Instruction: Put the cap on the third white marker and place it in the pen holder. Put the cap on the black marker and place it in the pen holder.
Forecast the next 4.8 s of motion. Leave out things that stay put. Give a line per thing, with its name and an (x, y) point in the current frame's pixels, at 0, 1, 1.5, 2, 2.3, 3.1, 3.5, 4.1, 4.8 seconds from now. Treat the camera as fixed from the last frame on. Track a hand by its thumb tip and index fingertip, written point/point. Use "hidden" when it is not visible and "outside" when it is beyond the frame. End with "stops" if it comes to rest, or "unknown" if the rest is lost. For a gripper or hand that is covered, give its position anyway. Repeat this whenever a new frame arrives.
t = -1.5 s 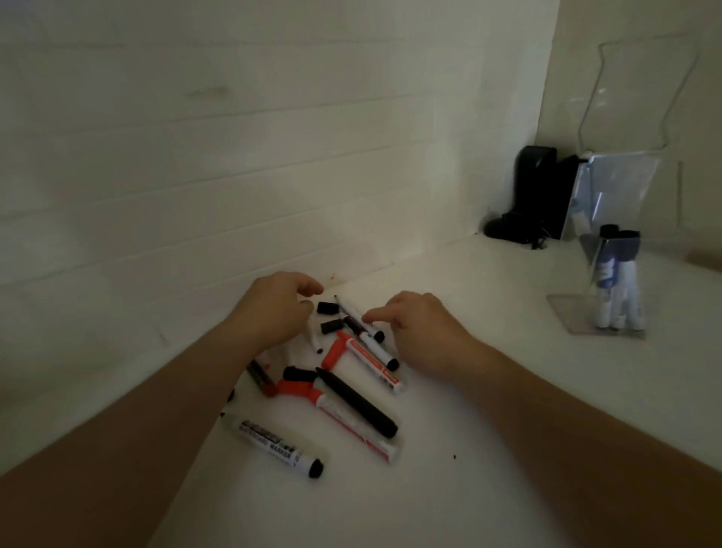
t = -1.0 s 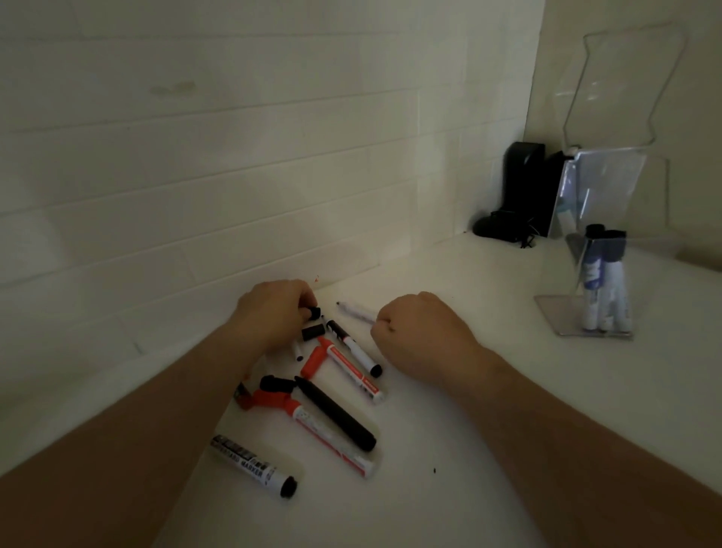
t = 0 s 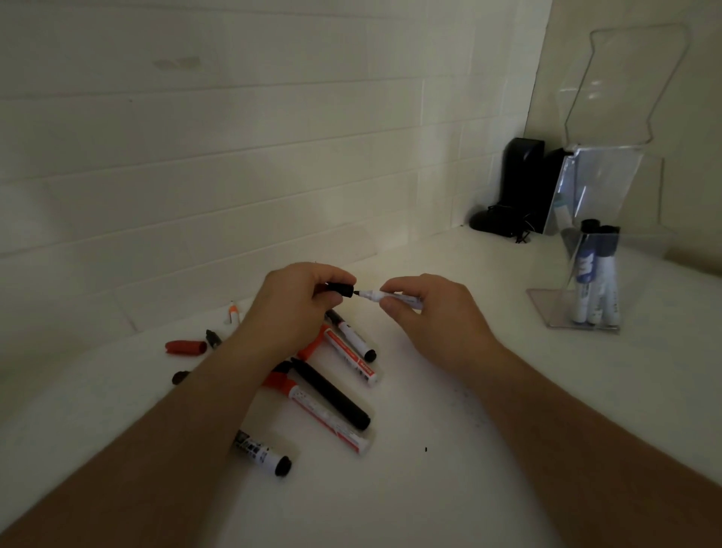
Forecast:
white marker: (397, 299) (400, 299) (406, 297) (652, 144) (641, 244) (623, 259) stops
wide black marker cap: (341, 289) (360, 292) (366, 290) (698, 58) (674, 187) (627, 212) stops
black-and-white marker: (352, 337) (352, 337) (352, 337) (352, 337) (352, 337) (352, 337) (354, 328) (434, 277) (433, 299)
small black marker cap: (310, 316) (310, 316) (310, 316) (310, 316) (310, 316) (310, 316) (311, 316) (365, 274) (373, 295)
left hand: (334, 293)/(353, 277) (363, 291)/(373, 288) (375, 295)/(366, 280) (547, 234)/(549, 214) (604, 286)/(598, 207) (329, 273)/(345, 267) (313, 306)/(307, 305) (367, 281)/(367, 267) (374, 299)/(377, 286)
right hand: (382, 290)/(380, 290) (377, 291)/(377, 289) (385, 288)/(385, 285) (654, 115)/(645, 118) (649, 209)/(642, 164) (426, 290)/(409, 264) (355, 307)/(361, 293) (436, 283)/(428, 277) (436, 299)/(415, 289)

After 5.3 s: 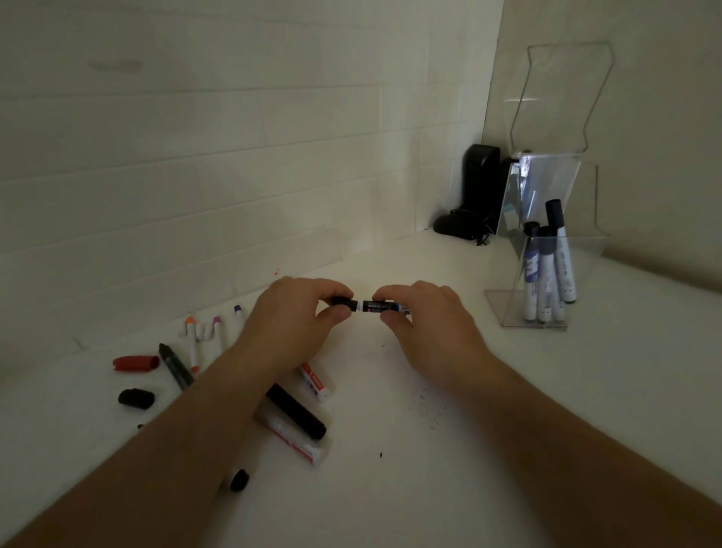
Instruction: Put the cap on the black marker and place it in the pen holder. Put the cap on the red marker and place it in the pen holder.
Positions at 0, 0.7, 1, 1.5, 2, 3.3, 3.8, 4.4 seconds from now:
black-and-white marker: (390, 307) (392, 302) (388, 306) (669, 93) hidden hidden hidden hidden
small black marker cap: (343, 303) (350, 296) (348, 299) (708, 17) hidden hidden hidden hidden
red-and-white marker: (312, 380) (312, 380) (312, 380) (312, 380) hidden (305, 374) (377, 323) (370, 297)
red marker cap: (270, 353) (270, 353) (270, 353) (270, 353) (270, 353) (270, 353) (291, 319) (296, 296)
left hand: (348, 299)/(355, 290) (353, 297)/(355, 286) (355, 302)/(357, 288) (450, 241)/(453, 228) (564, 247)/(547, 213) (267, 324)/(252, 326) (306, 316)/(293, 318) (294, 298)/(295, 289)
right hand: (388, 305)/(374, 296) (387, 297)/(379, 302) (385, 297)/(375, 299) (634, 93)/(646, 61) (579, 208)/(548, 189) (280, 344)/(300, 335) (371, 322)/(390, 305) (373, 297)/(368, 284)

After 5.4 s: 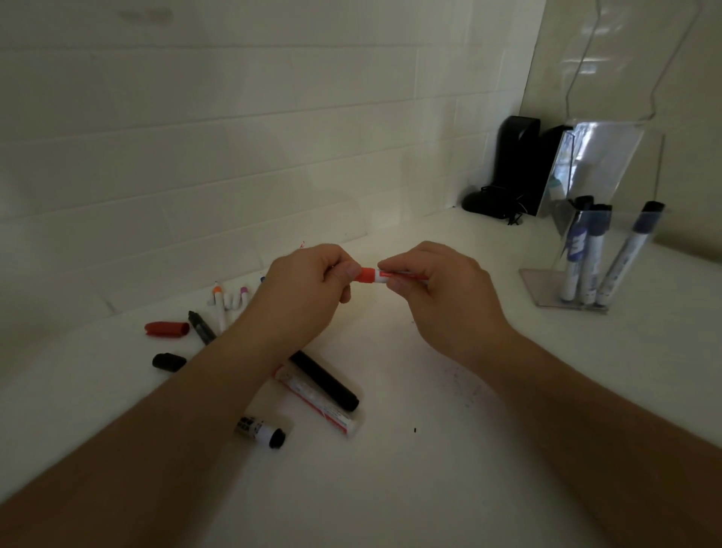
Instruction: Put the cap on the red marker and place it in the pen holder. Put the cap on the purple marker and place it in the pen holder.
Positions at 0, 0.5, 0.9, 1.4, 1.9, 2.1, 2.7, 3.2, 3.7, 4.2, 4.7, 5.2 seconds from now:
red-and-white marker: (404, 277) (426, 273) (592, 160) (604, 262) (610, 258) stops
red marker cap: (361, 275) (386, 272) (539, 143) (617, 221) (630, 220) stops
thin purple marker: (271, 294) (271, 294) (271, 294) (271, 294) (271, 294) (271, 294) (288, 295) (330, 297) (358, 279) (341, 275) (339, 280) (338, 283)
small white marker cap: hidden hidden hidden hidden hidden hidden hidden hidden (261, 272) (276, 273) (286, 280) (296, 283)
left hand: (353, 260)/(356, 285) (394, 274)/(390, 266) (483, 209)/(500, 154) (525, 304)/(558, 301) (249, 244)/(266, 238) (246, 275)/(254, 274) (207, 276)/(227, 271) (247, 295)/(241, 294) (267, 273)/(263, 265) (273, 274)/(285, 272) (285, 278)/(297, 276) (298, 282)/(307, 274)
right hand: (391, 273)/(381, 261) (397, 276)/(392, 266) (556, 157)/(544, 145) (637, 195)/(608, 188) (433, 254)/(418, 229) (317, 290)/(306, 277) (298, 292)/(293, 289) (345, 298)/(337, 275) (363, 281)/(347, 274) (331, 280)/(331, 267) (329, 283)/(327, 271) (326, 282)/(325, 271)

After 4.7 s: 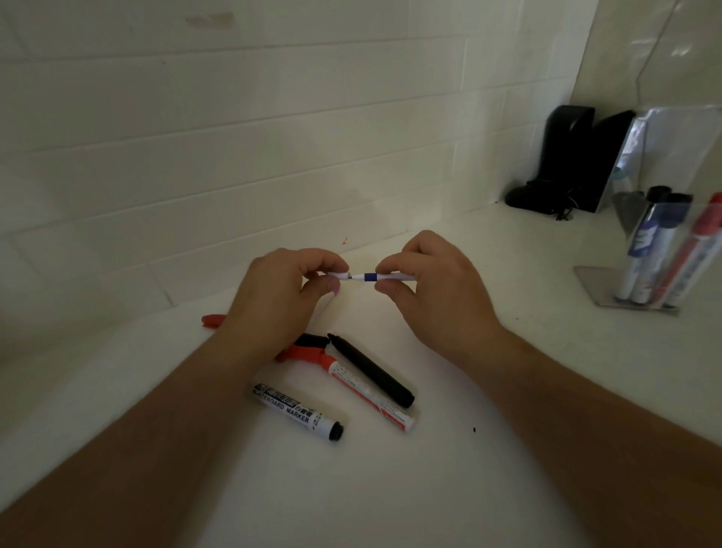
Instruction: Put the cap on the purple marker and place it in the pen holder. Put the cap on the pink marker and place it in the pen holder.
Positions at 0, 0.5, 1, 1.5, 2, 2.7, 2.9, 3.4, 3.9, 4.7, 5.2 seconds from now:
thin purple marker: (389, 277) (387, 279) (394, 286) (515, 236) outside (676, 259) stops
small white marker cap: (337, 276) (348, 279) (362, 286) (481, 243) outside (700, 218) stops
thin pink marker: (308, 309) (308, 309) (308, 309) (308, 309) (308, 309) (308, 309) (308, 309) (325, 299) (372, 282) (430, 283) (416, 279)
left hand: (336, 274)/(348, 272) (350, 278)/(358, 270) (357, 282)/(365, 279) (483, 240)/(469, 241) (623, 276)/(646, 261) (336, 243)/(370, 240) (274, 256)/(289, 256) (284, 293)/(286, 282) (302, 288)/(296, 268) (342, 272)/(353, 267) (353, 275)/(366, 265)
right hand: (379, 280)/(377, 267) (376, 278)/(374, 268) (375, 281)/(374, 278) (484, 243)/(474, 243) outside (541, 228)/(521, 204) (391, 271)/(375, 260) (343, 288)/(329, 290) (373, 279)/(378, 269) (423, 274)/(430, 287) (403, 282)/(410, 276)

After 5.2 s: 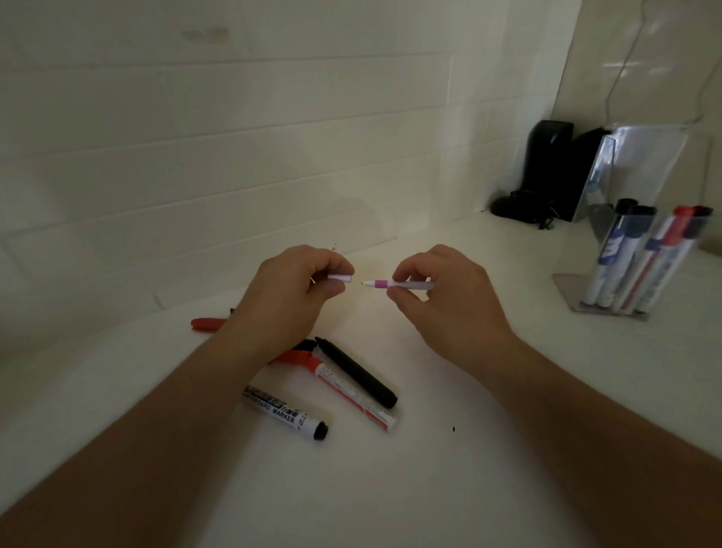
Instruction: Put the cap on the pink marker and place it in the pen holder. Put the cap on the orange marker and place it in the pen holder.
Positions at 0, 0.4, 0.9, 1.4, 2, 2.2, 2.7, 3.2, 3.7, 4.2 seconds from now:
thin pink marker: (400, 285) (400, 285) (396, 287) (394, 289) (509, 212) outside (649, 261) (643, 267) stops
small white marker cap: (340, 278) (347, 282) (357, 285) (363, 282) (489, 198) outside (709, 164) (670, 228) stops
thin orange marker: (270, 308) (270, 308) (270, 308) (270, 308) (270, 308) (270, 308) (270, 308) (270, 308) (270, 308) (361, 273)
left hand: (340, 280)/(353, 271) (346, 284)/(358, 272) (358, 284)/(369, 277) (357, 280)/(369, 275) (468, 205)/(470, 192) (554, 232)/(571, 209) (639, 287)/(624, 217) (415, 267)/(426, 252) (267, 286)/(258, 287) (281, 266)/(296, 259)
right hand: (388, 287)/(395, 282) (386, 289)/(393, 283) (382, 288)/(388, 285) (380, 286)/(384, 286) (501, 210)/(491, 211) outside (690, 211)/(631, 194) (500, 258)/(477, 232) (274, 295)/(291, 282) (382, 283)/(375, 273)

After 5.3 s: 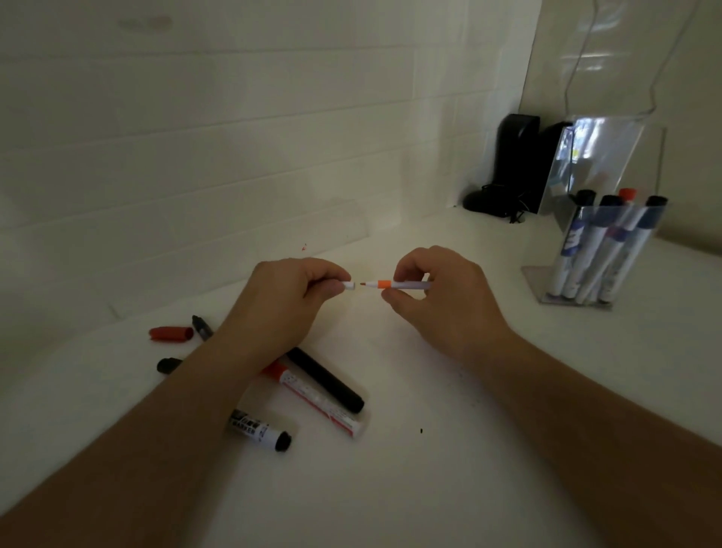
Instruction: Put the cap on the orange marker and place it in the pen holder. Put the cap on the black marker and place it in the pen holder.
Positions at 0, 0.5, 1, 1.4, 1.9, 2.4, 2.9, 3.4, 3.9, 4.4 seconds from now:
thin orange marker: (404, 285) (397, 287) (385, 279) (457, 245) (657, 152) hidden hidden hidden hidden hidden
small white marker cap: (346, 285) (361, 284) (363, 278) (428, 247) (662, 133) hidden hidden hidden hidden hidden
all-black marker: (326, 380) (326, 380) (326, 380) (326, 380) (326, 380) (326, 380) (326, 380) (334, 331) (356, 306) (373, 292)
black marker cap with clip: (265, 350) (265, 350) (265, 350) (265, 350) (265, 350) (265, 350) (265, 350) (267, 348) (275, 318) (290, 285)
left hand: (341, 279)/(352, 278) (357, 282)/(362, 276) (360, 273)/(366, 271) (422, 245)/(416, 239) (594, 264)/(590, 190) (482, 251)/(499, 237) (272, 293)/(274, 296) (268, 331)/(273, 322) (279, 324)/(298, 319) (287, 284)/(296, 275)
right hand: (386, 290)/(400, 285) (378, 287)/(388, 285) (377, 275)/(377, 284) (443, 244)/(427, 248) (647, 149)/(647, 125) (632, 174)/(616, 158) (299, 350)/(317, 331) (327, 337)/(343, 318) (367, 306)/(356, 289) (378, 288)/(367, 286)

